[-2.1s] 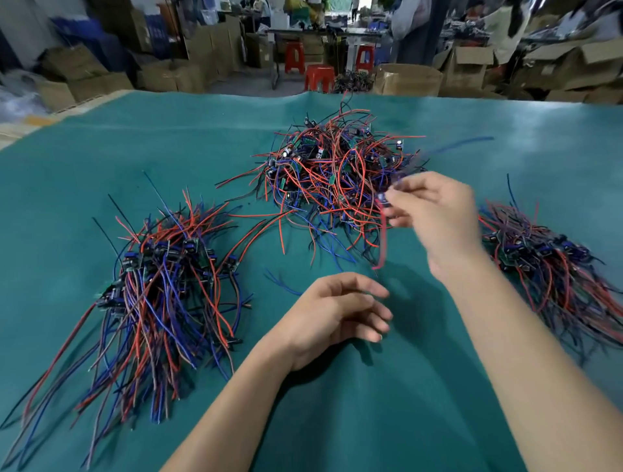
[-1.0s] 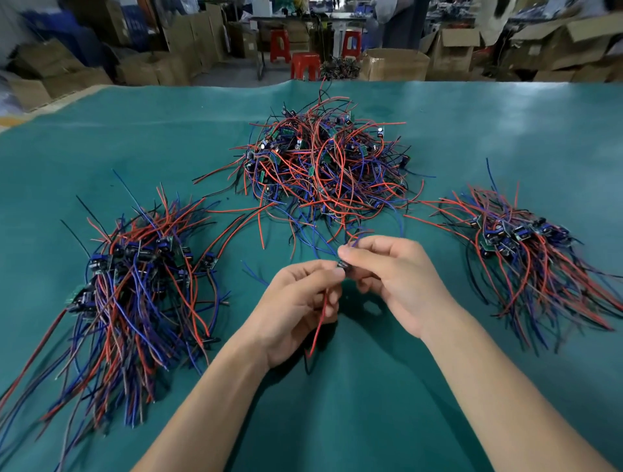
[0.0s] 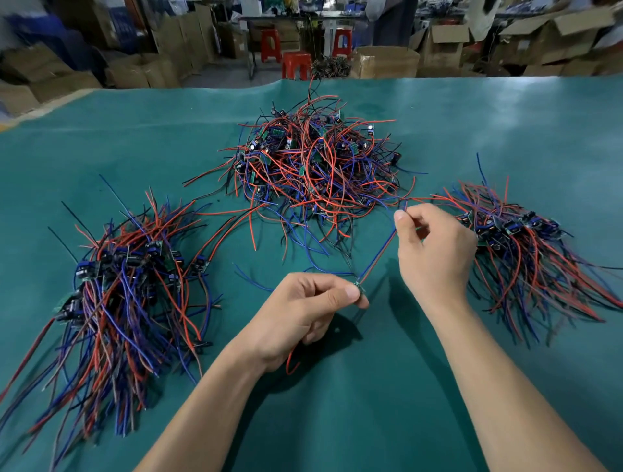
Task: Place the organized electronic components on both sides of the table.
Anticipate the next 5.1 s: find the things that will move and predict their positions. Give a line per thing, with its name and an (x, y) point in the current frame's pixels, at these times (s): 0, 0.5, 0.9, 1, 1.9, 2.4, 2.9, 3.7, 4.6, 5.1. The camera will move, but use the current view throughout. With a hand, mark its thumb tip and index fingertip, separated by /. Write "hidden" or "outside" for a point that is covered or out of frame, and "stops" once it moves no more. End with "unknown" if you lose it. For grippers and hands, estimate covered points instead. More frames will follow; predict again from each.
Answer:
small circuit board with red and blue wires: (359, 287) (330, 268) (335, 270) (341, 268) (390, 186) (124, 245) hidden hidden hidden hidden
small circuit board with red and brown wires: hidden hidden hidden hidden hidden hidden (319, 193) (322, 253) (343, 277) (321, 259)
left hand: (356, 289)/(362, 306) (322, 269)/(344, 271) (328, 270)/(341, 283) (333, 272)/(347, 286) (342, 316)/(365, 316) (315, 311)/(326, 289) (344, 306)/(358, 301) (321, 256)/(332, 267) (341, 273)/(343, 295) (320, 271)/(335, 265)
right hand: (403, 211)/(401, 227) (330, 242)/(331, 249) (330, 265)/(333, 244) (335, 257)/(341, 236) (393, 165)/(418, 163) (121, 231)/(128, 235) (322, 201)/(322, 184) (323, 278)/(320, 255) (369, 222)/(365, 233) (325, 254)/(325, 254)

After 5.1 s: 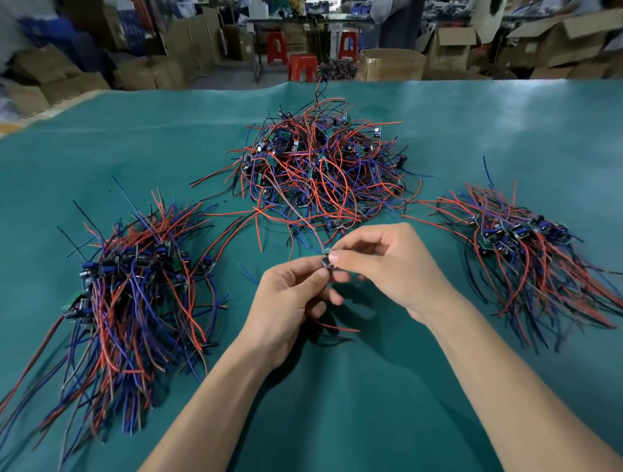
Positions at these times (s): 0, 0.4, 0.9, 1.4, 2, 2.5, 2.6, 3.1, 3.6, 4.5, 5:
small circuit board with red and brown wires: (328, 261) (332, 246) (403, 205) (488, 234) stops
small circuit board with red, black and blue wires: hidden hidden hidden hidden (333, 219) (362, 175) (364, 181) (338, 263) (338, 265) (347, 269) (351, 271)
left hand: (327, 272)/(342, 267) (326, 269)/(342, 277) (360, 292)/(374, 303) (355, 297)/(371, 295) (320, 269)/(325, 264) (311, 273)/(321, 268) (312, 273)/(321, 269) (329, 261)/(336, 264) (334, 271)/(339, 259) (347, 277)/(357, 282) (347, 280)/(361, 284)
right hand: (332, 255)/(332, 255) (324, 256)/(331, 247) (396, 204)/(398, 205) (494, 206)/(513, 203) (338, 221)/(329, 214) (361, 185)/(362, 172) (364, 192)/(366, 178) (341, 272)/(324, 254) (390, 247)/(377, 218) (349, 258)/(340, 253) (352, 264)/(346, 248)

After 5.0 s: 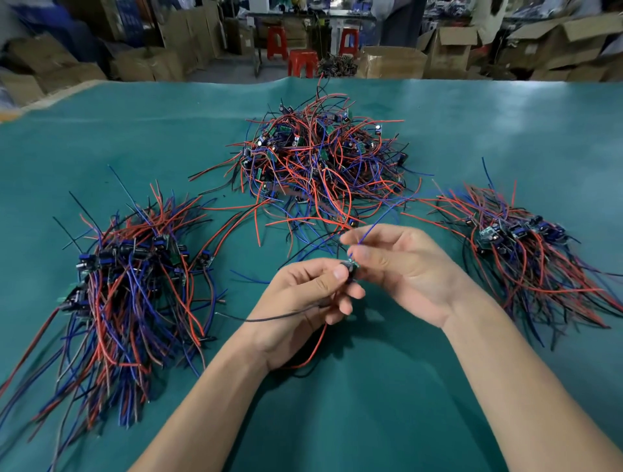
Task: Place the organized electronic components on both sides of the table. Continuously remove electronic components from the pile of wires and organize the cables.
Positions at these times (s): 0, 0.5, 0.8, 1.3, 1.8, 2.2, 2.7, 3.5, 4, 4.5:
small circuit board with red, black and blue wires: (350, 267) (354, 272) (361, 280) (371, 287) (371, 284) (337, 258) (371, 245) (394, 192) (396, 113) (118, 271)
left hand: (346, 276)/(360, 280) (350, 276)/(368, 284) (356, 283)/(372, 292) (367, 293)/(376, 303) (369, 295)/(374, 297) (333, 268)/(342, 262) (354, 282)/(368, 295) (331, 269)/(346, 278) (331, 279)/(342, 284) (335, 284)/(342, 280)
right hand: (352, 259)/(346, 243) (368, 233)/(367, 230) (381, 217)/(389, 220) (423, 197)/(433, 213) (438, 207)/(441, 222) (337, 242)/(335, 255) (367, 231)/(363, 243) (386, 181)/(390, 185) (380, 83)/(370, 107) (234, 199)/(234, 204)

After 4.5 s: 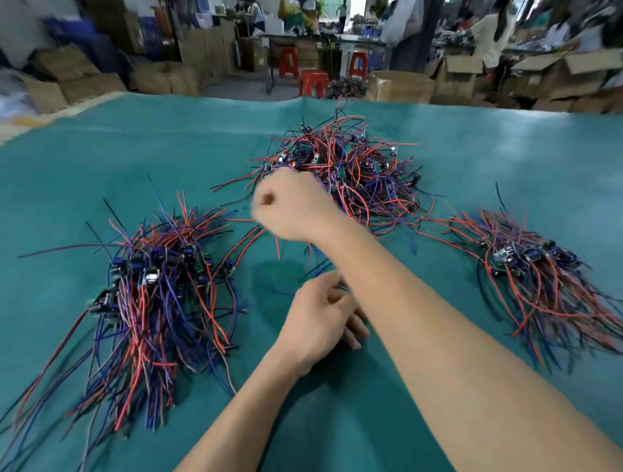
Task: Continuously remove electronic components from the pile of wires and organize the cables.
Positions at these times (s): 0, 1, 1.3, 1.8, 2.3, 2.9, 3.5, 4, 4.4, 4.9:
small circuit board with red, black and blue wires: hidden (402, 237) (366, 263) (358, 278) (366, 290) (361, 286) (378, 304) (384, 312) (382, 307) (367, 291)
left hand: (355, 299)/(361, 295) (349, 287)/(353, 270) (351, 267)/(368, 270) (356, 279)/(370, 272) (366, 298)/(377, 292) (366, 287)/(375, 298) (381, 303)/(384, 316) (386, 313)/(387, 323) (386, 310)/(389, 320) (358, 302)/(371, 289)
right hand: (262, 213)/(260, 217) (404, 243)/(407, 222) (362, 288)/(370, 260) (364, 279)/(363, 265) (355, 277)/(357, 270) (354, 266)/(358, 272) (399, 243)/(396, 242) (424, 230)/(422, 231) (420, 238)/(422, 231) (413, 233)/(405, 252)

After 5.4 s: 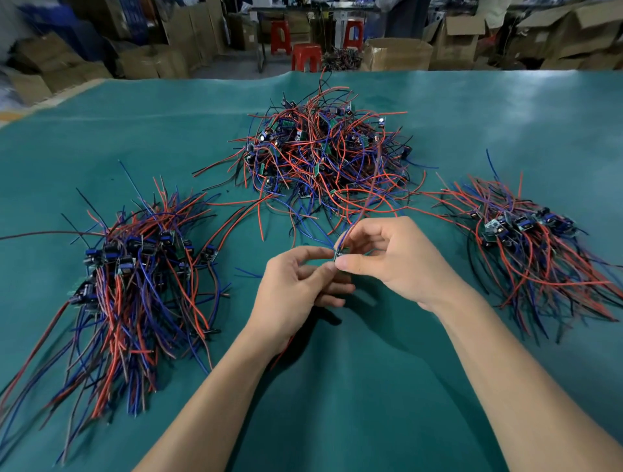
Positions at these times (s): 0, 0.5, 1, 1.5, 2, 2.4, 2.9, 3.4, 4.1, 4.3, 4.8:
small circuit board with red, black and blue wires: (339, 255) (365, 229) (399, 193) (216, 110) (146, 242) stops
small circuit board with two red wires: hidden hidden hidden hidden hidden (350, 187) (368, 191) (330, 243) (315, 250) (317, 256) (338, 251)
left hand: (333, 265)/(335, 259) (339, 274)/(353, 288) (334, 268)/(350, 277) (340, 276)/(352, 271) (333, 275)/(338, 269) (327, 275)/(339, 266) (329, 273)/(337, 262) (319, 241)/(337, 248) (310, 252)/(324, 254) (312, 256)/(326, 262) (340, 251)/(337, 259)
right hand: (336, 266)/(342, 255) (361, 234)/(366, 236) (389, 198)/(399, 198) (217, 115)/(220, 96) (238, 200)/(251, 208) (353, 195)/(348, 186) (371, 197)/(363, 189) (340, 251)/(323, 241) (323, 241)/(317, 243) (319, 245)/(316, 243) (332, 232)/(336, 241)

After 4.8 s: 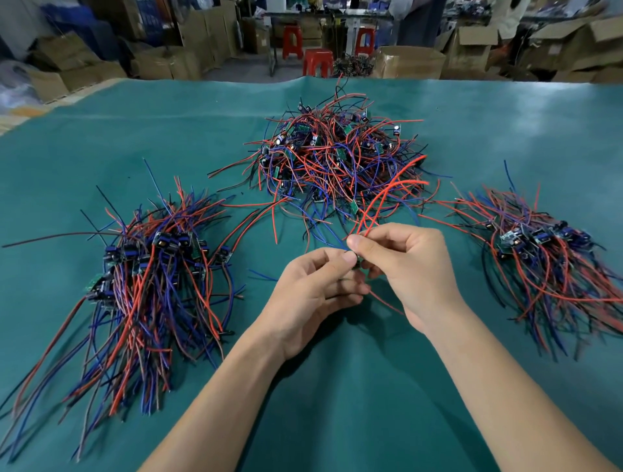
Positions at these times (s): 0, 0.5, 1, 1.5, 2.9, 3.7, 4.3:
small circuit board with two red wires: (355, 257) (345, 257) (367, 278) (335, 247) (505, 229) hidden hidden
small circuit board with red and blue wires: hidden hidden hidden hidden hidden (377, 188) (346, 270)
left hand: (358, 257)/(354, 265) (355, 262)/(346, 264) (374, 284)/(359, 283) (342, 251)/(339, 251) (366, 289)/(375, 294) (351, 270)/(358, 261) (342, 261)/(360, 266)
right hand: (349, 238)/(353, 247) (349, 241)/(351, 248) (416, 211)/(415, 223) (411, 209)/(395, 229) (492, 214)/(519, 225) (382, 194)/(375, 184) (349, 257)/(351, 250)

